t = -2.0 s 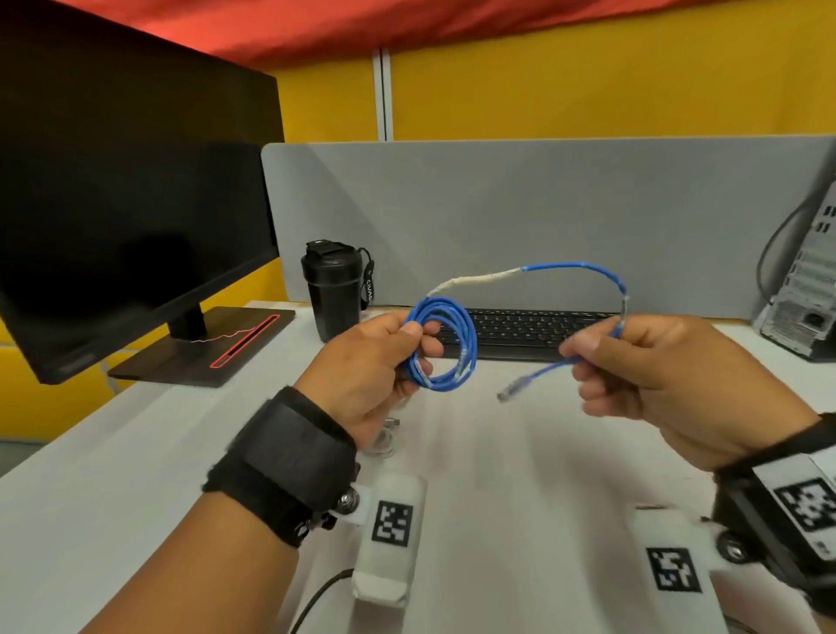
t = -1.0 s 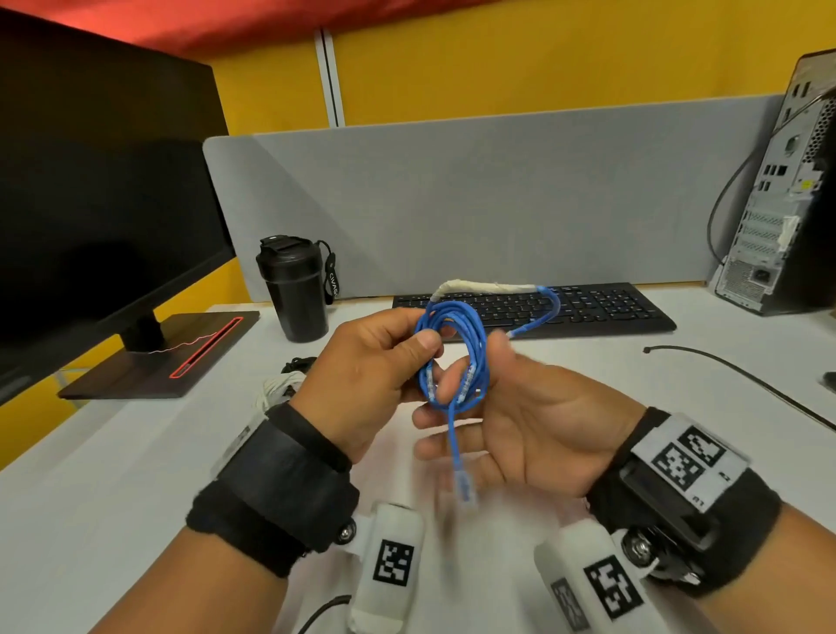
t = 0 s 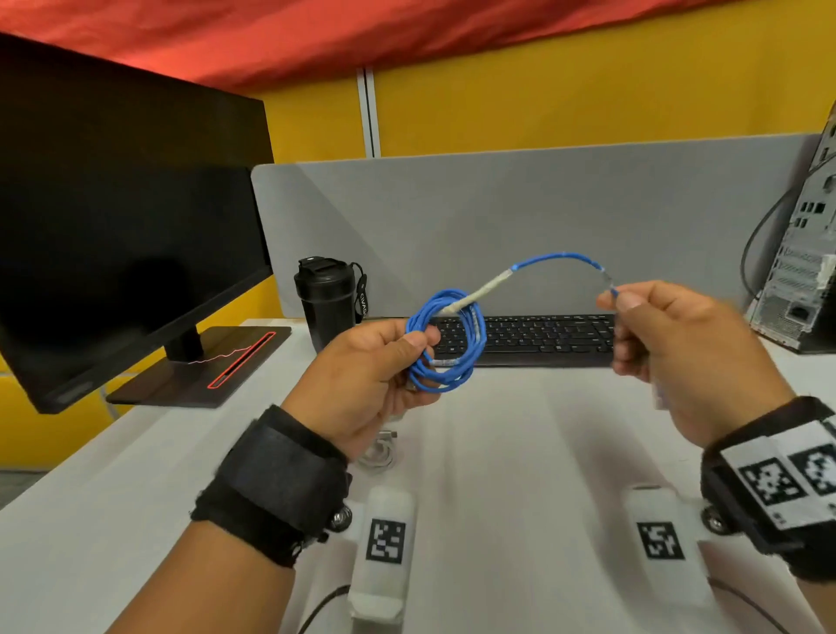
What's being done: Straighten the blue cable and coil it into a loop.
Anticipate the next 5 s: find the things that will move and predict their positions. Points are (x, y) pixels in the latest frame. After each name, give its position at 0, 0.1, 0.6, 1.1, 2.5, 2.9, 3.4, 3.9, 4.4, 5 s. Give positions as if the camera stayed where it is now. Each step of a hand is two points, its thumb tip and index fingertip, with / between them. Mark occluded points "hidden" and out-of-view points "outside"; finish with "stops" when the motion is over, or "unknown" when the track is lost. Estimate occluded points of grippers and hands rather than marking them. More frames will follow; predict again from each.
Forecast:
blue network cable: (447, 340) (450, 332) (490, 360) (504, 373) (492, 380) (484, 388) (482, 407) (509, 449) (488, 443) (480, 383)
left hand: (417, 337)/(439, 343) (422, 331)/(444, 333) (458, 347)/(475, 362) (474, 359)/(490, 371) (461, 351)/(484, 368) (457, 354)/(478, 360) (478, 352)/(481, 319) (533, 417)/(523, 394) (503, 403)/(497, 400) (474, 342)/(487, 336)
right hand: (621, 299)/(598, 307) (594, 309)/(573, 317) (580, 329)/(579, 326) (551, 358)/(535, 349) (520, 365)/(511, 384) (506, 417)/(501, 417) (487, 399)/(469, 356) (501, 416)/(513, 401) (515, 379)/(504, 363) (499, 400)/(483, 399)

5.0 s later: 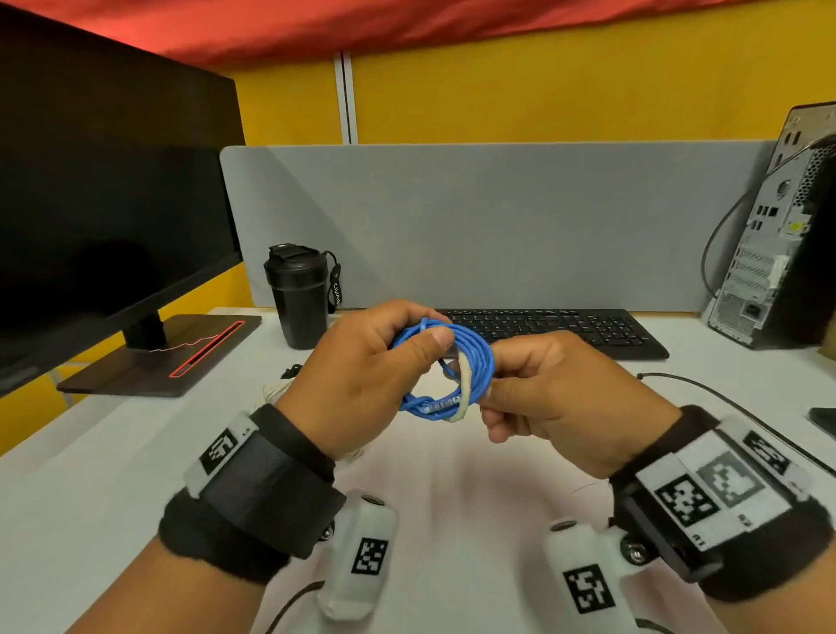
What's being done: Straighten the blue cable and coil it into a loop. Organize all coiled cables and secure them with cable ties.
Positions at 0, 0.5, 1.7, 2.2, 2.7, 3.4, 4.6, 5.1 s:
blue network cable: (447, 370) (440, 372) (466, 380) (475, 381) (450, 361) (280, 337) (378, 355) (380, 380)
thick black coiled cable: (304, 376) (304, 376) (304, 376) (304, 376) (304, 376) (304, 376) (439, 398) (412, 326)
white coiled USB cable: hidden hidden hidden hidden hidden (293, 431) (448, 511) (448, 511)
left hand: (441, 329)/(455, 323) (445, 342)/(448, 343) (448, 343)/(463, 350) (462, 363)/(449, 358) (440, 344)/(459, 343) (263, 332)/(276, 341) (363, 343)/(371, 339) (372, 330)/(379, 341)
right hand: (465, 388)/(449, 386) (460, 363)/(457, 373) (482, 355)/(476, 324) (472, 371)/(466, 337) (471, 361)/(467, 341) (323, 455)/(312, 364) (454, 392)/(469, 390) (418, 313)/(418, 302)

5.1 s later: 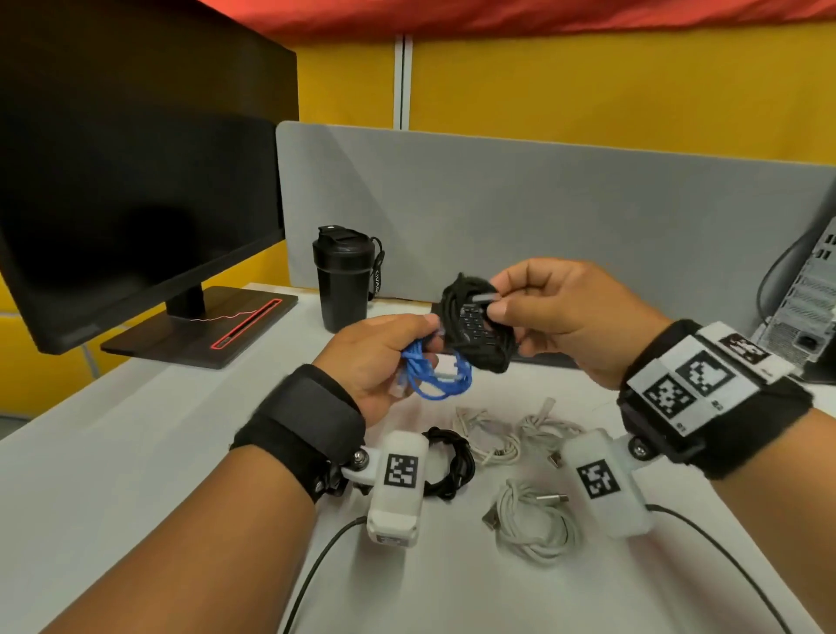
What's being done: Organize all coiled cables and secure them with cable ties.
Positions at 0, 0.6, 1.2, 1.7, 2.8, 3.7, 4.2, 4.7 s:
blue network cable: (435, 374) (443, 384) (460, 365) (444, 352) (436, 379) (420, 371) (420, 358) (440, 378)
thick black coiled cable: (475, 323) (458, 368) (461, 355) (452, 353) (436, 367) (418, 360) (405, 359) (435, 371)
white coiled cable: (486, 438) (486, 438) (486, 438) (489, 440) (434, 324) (429, 329) (413, 325) (442, 355)
thin black coiled cable: (447, 463) (447, 463) (447, 463) (447, 463) (447, 463) (441, 466) (495, 367) (435, 318)
left hand: (431, 322)/(438, 334) (455, 316)/(472, 324) (461, 314)/(477, 322) (445, 314)/(456, 317) (415, 283)/(462, 307) (416, 303)/(435, 309) (396, 296)/(419, 306) (413, 302)/(445, 314)
right hand: (489, 310)/(491, 299) (475, 348)/(483, 323) (472, 335)/(476, 311) (483, 423)/(509, 413) (452, 310)/(463, 307) (446, 436)/(479, 434) (501, 355)/(506, 351) (451, 291)/(445, 288)

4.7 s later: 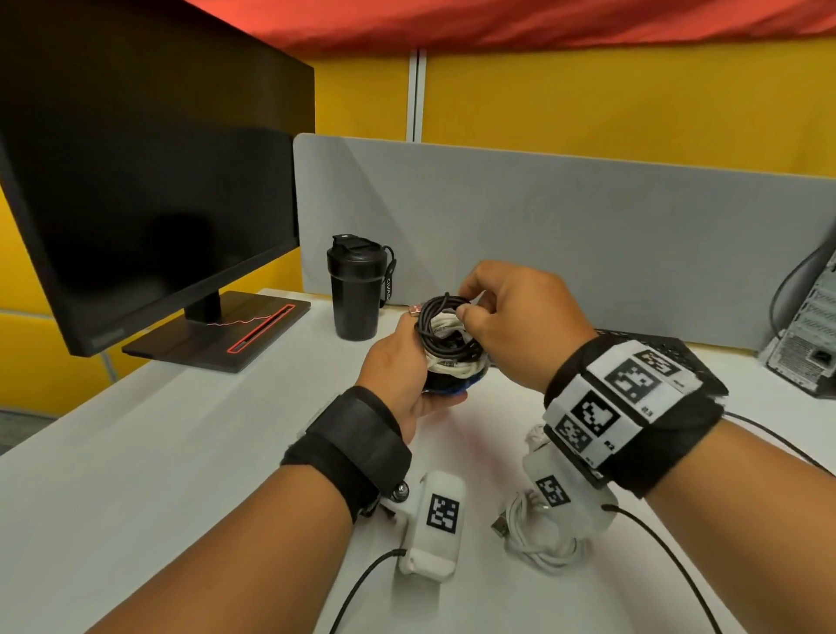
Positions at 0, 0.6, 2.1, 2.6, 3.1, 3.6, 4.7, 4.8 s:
thick black coiled cable: (445, 379) (455, 385) (463, 385) (445, 377) (452, 384) (454, 387) (491, 414) (501, 418)
white coiled cable: (453, 363) (470, 375) (465, 366) (460, 370) (469, 376) (473, 375) (530, 411) (545, 415)
thin black coiled cable: (448, 328) (470, 347) hidden (459, 340) (468, 346) hidden hidden hidden
white coiled USB cable: (542, 533) (542, 533) (474, 333) (472, 333) (482, 339) (487, 346) (551, 386) (567, 389)
small white coiled cable: (537, 438) (537, 438) (537, 438) (537, 438) (565, 451) (495, 301) (549, 357) (563, 359)
left hand: (425, 311)/(456, 323) (460, 320)/(477, 333) (472, 299)/(494, 315) (455, 307)/(468, 312) (465, 312)/(475, 315) (465, 313)/(477, 316) (522, 355)/(533, 342) (527, 358)/(540, 343)
right hand: (463, 302)/(457, 298) (498, 304)/(493, 306) (484, 297)/(480, 297) (542, 326)/(538, 311) (567, 425)/(564, 420) (503, 289)/(489, 264) (624, 316)/(615, 327) (692, 362)/(687, 370)

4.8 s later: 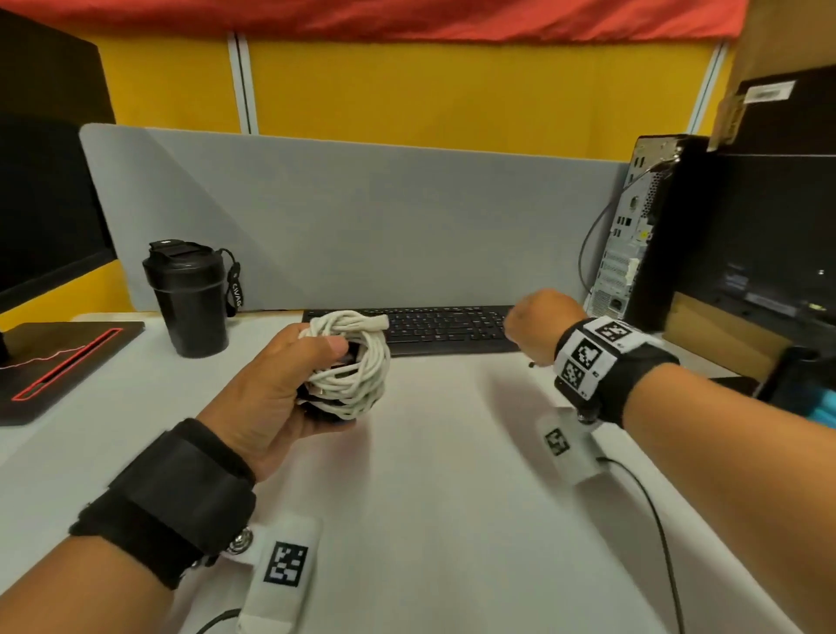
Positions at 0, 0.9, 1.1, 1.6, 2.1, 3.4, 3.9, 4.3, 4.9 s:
white coiled USB cable: (347, 374) (354, 380) (348, 379) (349, 380) (353, 381) (367, 399) stops
small white coiled cable: (350, 345) (342, 357) (334, 356) (331, 355) (341, 357) (356, 375) (354, 375) (361, 381) (361, 376)
black cable tie: hidden (435, 267) (448, 260) (433, 282) (419, 279) (398, 277) (389, 285) (400, 291) (369, 285)
left hand: (338, 348)/(360, 331) (338, 354)/(364, 326) (332, 354)/(364, 323) (335, 357)/(365, 322) (341, 361)/(366, 326) (357, 382)/(375, 338) (358, 378)/(374, 339) (362, 380)/(382, 342) (363, 383)/(378, 338)
right hand: (512, 326)/(511, 332) (436, 308)/(434, 308) (440, 303)/(437, 309) (426, 334)/(421, 337) (402, 350)/(390, 349) (403, 271)/(391, 279) (384, 326)/(379, 333) (398, 321)/(393, 327) (368, 328)/(375, 336)

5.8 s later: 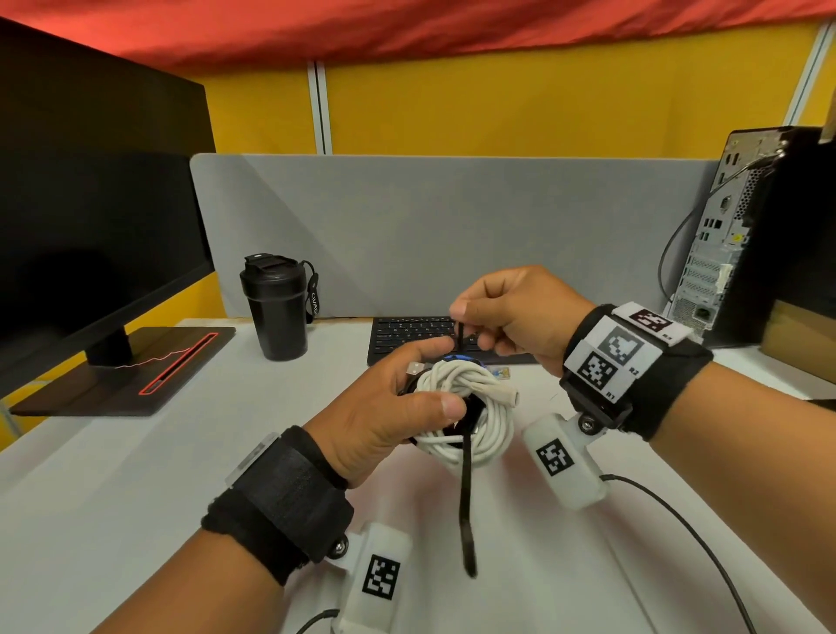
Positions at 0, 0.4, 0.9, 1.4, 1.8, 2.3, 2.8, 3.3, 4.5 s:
blue network cable: (457, 358) (447, 356) (421, 344) (395, 332) (400, 335) (407, 339) (414, 340) (427, 345) (444, 352)
thick black coiled cable: hidden hidden hidden hidden hidden hidden (396, 363) (407, 371) (441, 370)
white coiled USB cable: (465, 421) (455, 417) (420, 386) (432, 385) (434, 389) (439, 394) (446, 401) (458, 417) (468, 437)
small white coiled cable: (468, 395) (459, 391) (416, 359) (432, 362) (436, 365) (442, 369) (453, 383) (468, 411) (476, 466)
black cable tie: (466, 451) (445, 451) (432, 349) (456, 349) (457, 339) (461, 344) (452, 339) (456, 337) (472, 323)
left hand: (457, 407)/(455, 345) (454, 405)/(454, 349) (424, 357)/(421, 333) (427, 368)/(413, 318) (429, 375)/(409, 317) (438, 382)/(414, 323) (445, 389)/(430, 322) (456, 409)/(446, 324) (466, 444)/(466, 355)
right hand: (451, 308)/(457, 314) (459, 299)/(451, 278) (414, 369)/(401, 368) (422, 297)/(424, 310) (418, 310)/(427, 318) (422, 310)/(426, 322) (422, 297)/(433, 312) (443, 293)/(434, 294) (473, 231)/(471, 249)

